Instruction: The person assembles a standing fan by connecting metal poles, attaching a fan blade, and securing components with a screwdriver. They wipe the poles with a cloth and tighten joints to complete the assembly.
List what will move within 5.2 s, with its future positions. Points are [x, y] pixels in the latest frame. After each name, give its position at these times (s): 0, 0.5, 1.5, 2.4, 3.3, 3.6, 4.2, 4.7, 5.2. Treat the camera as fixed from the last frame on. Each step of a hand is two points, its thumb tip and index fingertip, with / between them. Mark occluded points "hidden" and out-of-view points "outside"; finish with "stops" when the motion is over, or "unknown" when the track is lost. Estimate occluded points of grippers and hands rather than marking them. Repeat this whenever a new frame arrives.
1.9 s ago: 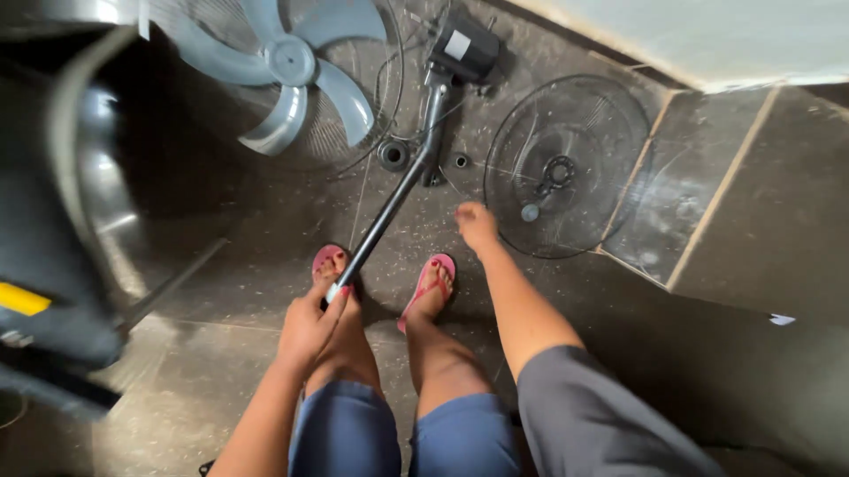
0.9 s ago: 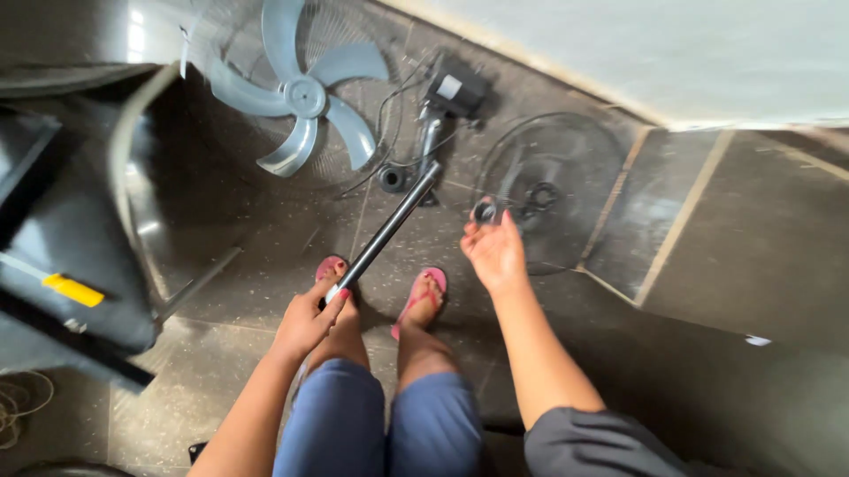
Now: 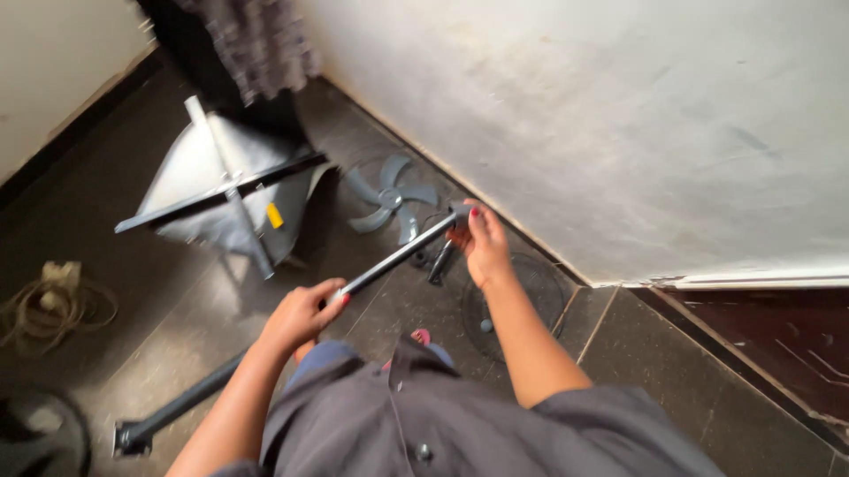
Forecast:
black telescopic fan pole: [302, 319] [286, 279] [286, 271] [286, 265] [282, 251] [292, 255] [288, 255] [288, 253] [281, 248]
gray plastic locking collar: [460, 213] [350, 235] [318, 244] [331, 236] [323, 211] [339, 215] [330, 207] [343, 201] [313, 203]
left hand: [346, 298]/[343, 282] [323, 267]/[321, 249] [325, 256]/[299, 243] [295, 282]/[272, 273] [285, 261]/[266, 260] [295, 266]/[277, 266] [298, 269]/[282, 266] [302, 261]/[283, 259] [289, 257]/[270, 255]
right hand: [475, 210]/[466, 200] [362, 234]/[358, 215] [331, 232]/[338, 238] [350, 251]/[336, 227] [352, 220]/[337, 221] [350, 205]/[345, 201] [335, 206]/[332, 198] [334, 195]/[341, 192] [358, 185]/[362, 188]

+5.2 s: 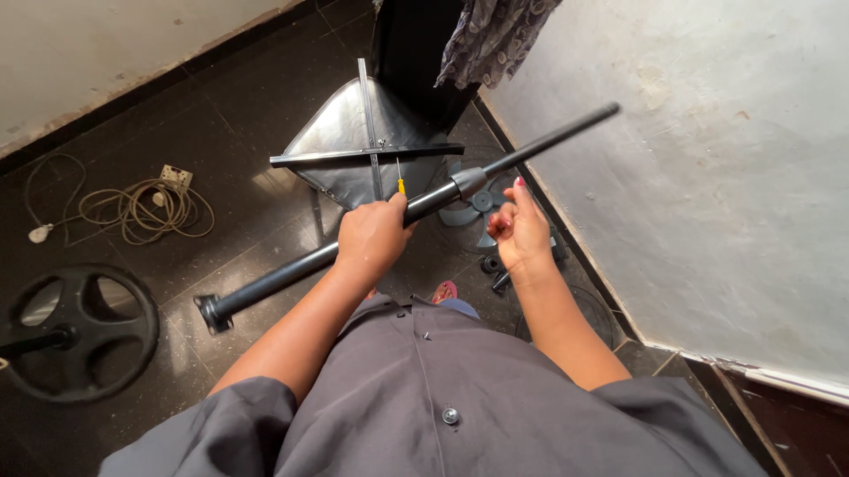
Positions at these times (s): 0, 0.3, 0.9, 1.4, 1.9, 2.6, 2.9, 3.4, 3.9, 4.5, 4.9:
black telescopic fan pole: [410, 212] [414, 218] [412, 212] [425, 228] [430, 226] [438, 221] [436, 229] [429, 224] [360, 198] [377, 168] [471, 81]
gray plastic locking collar: [468, 182] [472, 190] [471, 184] [485, 203] [489, 198] [493, 196] [494, 203] [478, 194] [393, 165] [399, 134] [503, 38]
purple and white patterned cloth: [492, 38] [492, 38] [492, 38] [492, 38] [492, 38] [492, 38] [492, 38] [492, 38] [492, 38] outside outside
left hand: [414, 223]/[397, 215] [416, 231]/[402, 223] [413, 224]/[399, 217] [428, 249]/[414, 234] [430, 251]/[419, 241] [435, 237]/[424, 228] [435, 259]/[424, 254] [426, 239]/[411, 231] [369, 217]/[346, 213] [391, 182]/[369, 185] [483, 98]/[458, 99]
right hand: [506, 177]/[498, 179] [464, 181]/[469, 180] [465, 181]/[466, 179] [479, 202]/[483, 184] [496, 198]/[493, 184] [488, 172]/[493, 168] [488, 192]/[496, 182] [475, 171]/[482, 157] [493, 134]/[503, 122] outside [565, 7]/outside

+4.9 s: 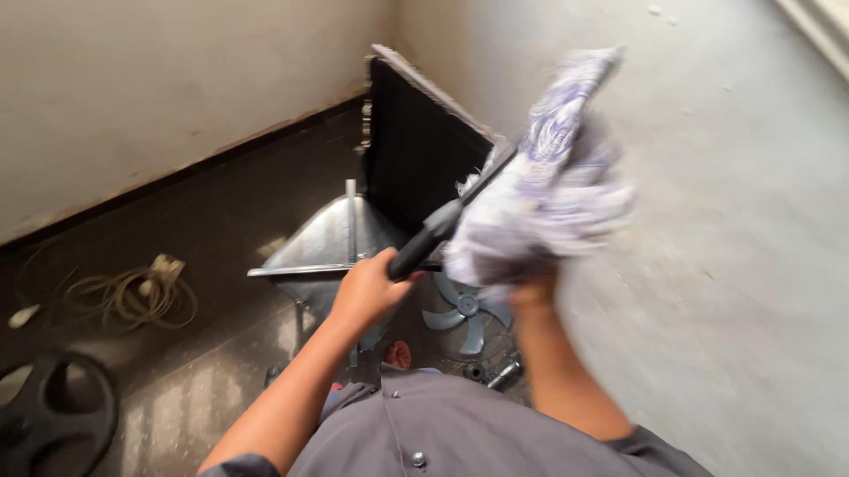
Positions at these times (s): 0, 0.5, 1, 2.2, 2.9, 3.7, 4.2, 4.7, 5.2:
black telescopic fan pole: [410, 257] [426, 291] [372, 312] [176, 202] [143, 308] [196, 300] [292, 216] [360, 226] [389, 226]
gray plastic locking collar: [443, 220] [473, 269] hidden [132, 142] [95, 277] [153, 268] [287, 181] [384, 195] [413, 201]
purple and white patterned cloth: [544, 186] [553, 230] [357, 280] [352, 343] [445, 130] [415, 128] [397, 155] stops
left hand: [419, 277]/[397, 271] [408, 311]/[404, 292] [377, 339]/[363, 339] [204, 207]/[214, 220] [182, 304]/[181, 306] [225, 298]/[222, 299] [316, 239]/[305, 235] [342, 243]/[348, 224] [324, 269]/[325, 259]
right hand: [497, 208]/[519, 181] [564, 218]/[575, 198] [443, 257]/[460, 237] [393, 337]/[414, 285] [464, 143]/[495, 100] [422, 149]/[443, 105] [343, 282]/[344, 263] [333, 265]/[348, 251] [352, 259]/[358, 247]

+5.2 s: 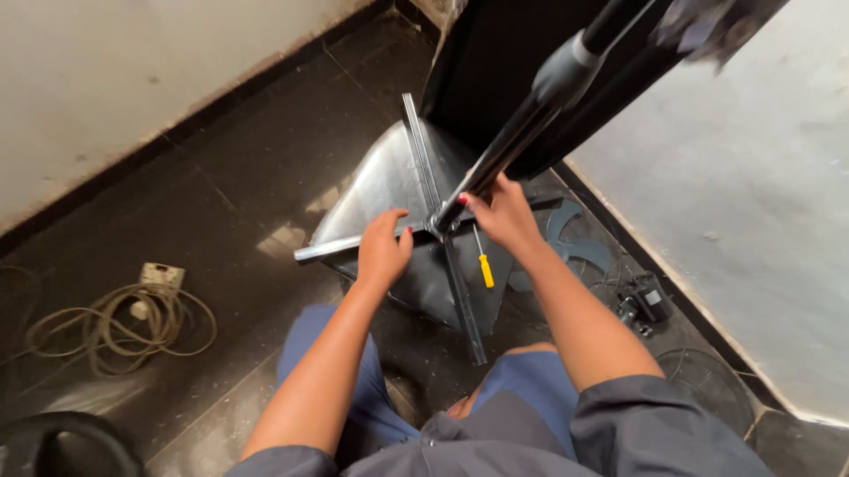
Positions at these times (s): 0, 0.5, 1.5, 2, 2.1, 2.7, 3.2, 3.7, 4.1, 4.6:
black telescopic fan pole: [520, 130] [528, 139] [529, 146] [532, 147] [531, 148] [519, 153] [511, 158] [509, 155] stops
gray plastic locking collar: [565, 73] [572, 95] hidden hidden hidden hidden hidden hidden hidden hidden
left hand: [405, 229]/[401, 214] [428, 254]/[417, 233] [422, 253]/[417, 231] stops

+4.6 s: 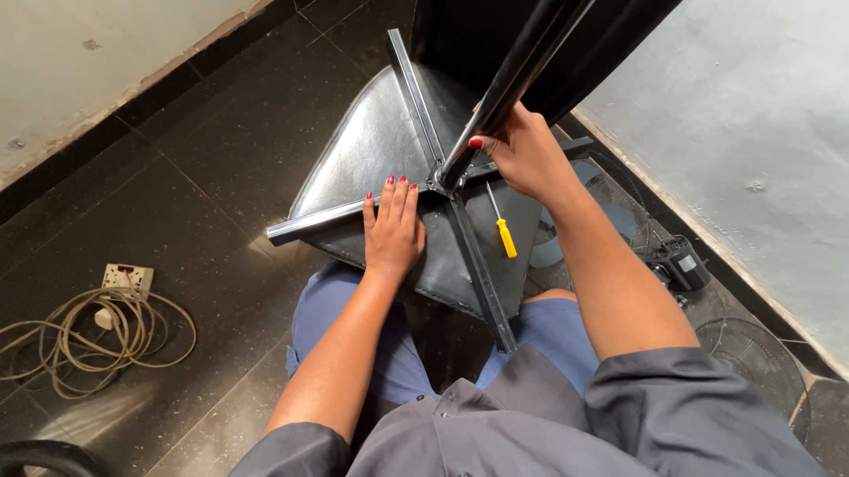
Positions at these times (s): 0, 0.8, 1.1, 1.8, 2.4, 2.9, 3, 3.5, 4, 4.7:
black telescopic fan pole: [524, 64] [504, 55] [503, 32] [515, 34] [516, 37] [516, 38] [520, 38] [531, 36] stops
left hand: [415, 220]/[412, 188] [478, 95]/[458, 47] [536, 45]/outside [535, 54]/outside [534, 60]/outside [534, 60]/outside [535, 60]/outside [547, 61]/outside [547, 61]/[538, 1] [548, 59]/[543, 4]
right hand: [474, 140]/[479, 118] [467, 139]/[471, 106] [467, 138]/[468, 105] [453, 144]/[451, 138] [453, 153]/[453, 149] [467, 149]/[470, 145] [471, 159]/[468, 146] [467, 170]/[465, 166] [472, 171]/[466, 166] [463, 168]/[467, 166]

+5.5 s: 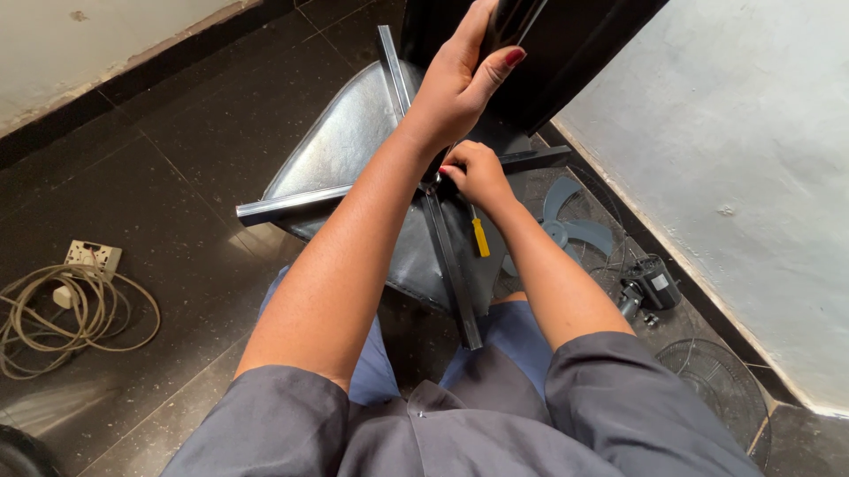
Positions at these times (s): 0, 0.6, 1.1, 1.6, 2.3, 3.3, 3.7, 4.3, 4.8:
yellow-handled screwdriver: [478, 227] [478, 227] [478, 227] [478, 227] [476, 222] [472, 139] [469, 141] stops
right hand: [444, 169]/[446, 165] [441, 171]/[443, 165] [443, 173]/[446, 157] [446, 169]/[441, 159] [469, 238]/[487, 230] [470, 131]/[476, 122] [465, 134]/[475, 119] [465, 136]/[473, 120] [464, 136]/[466, 106]

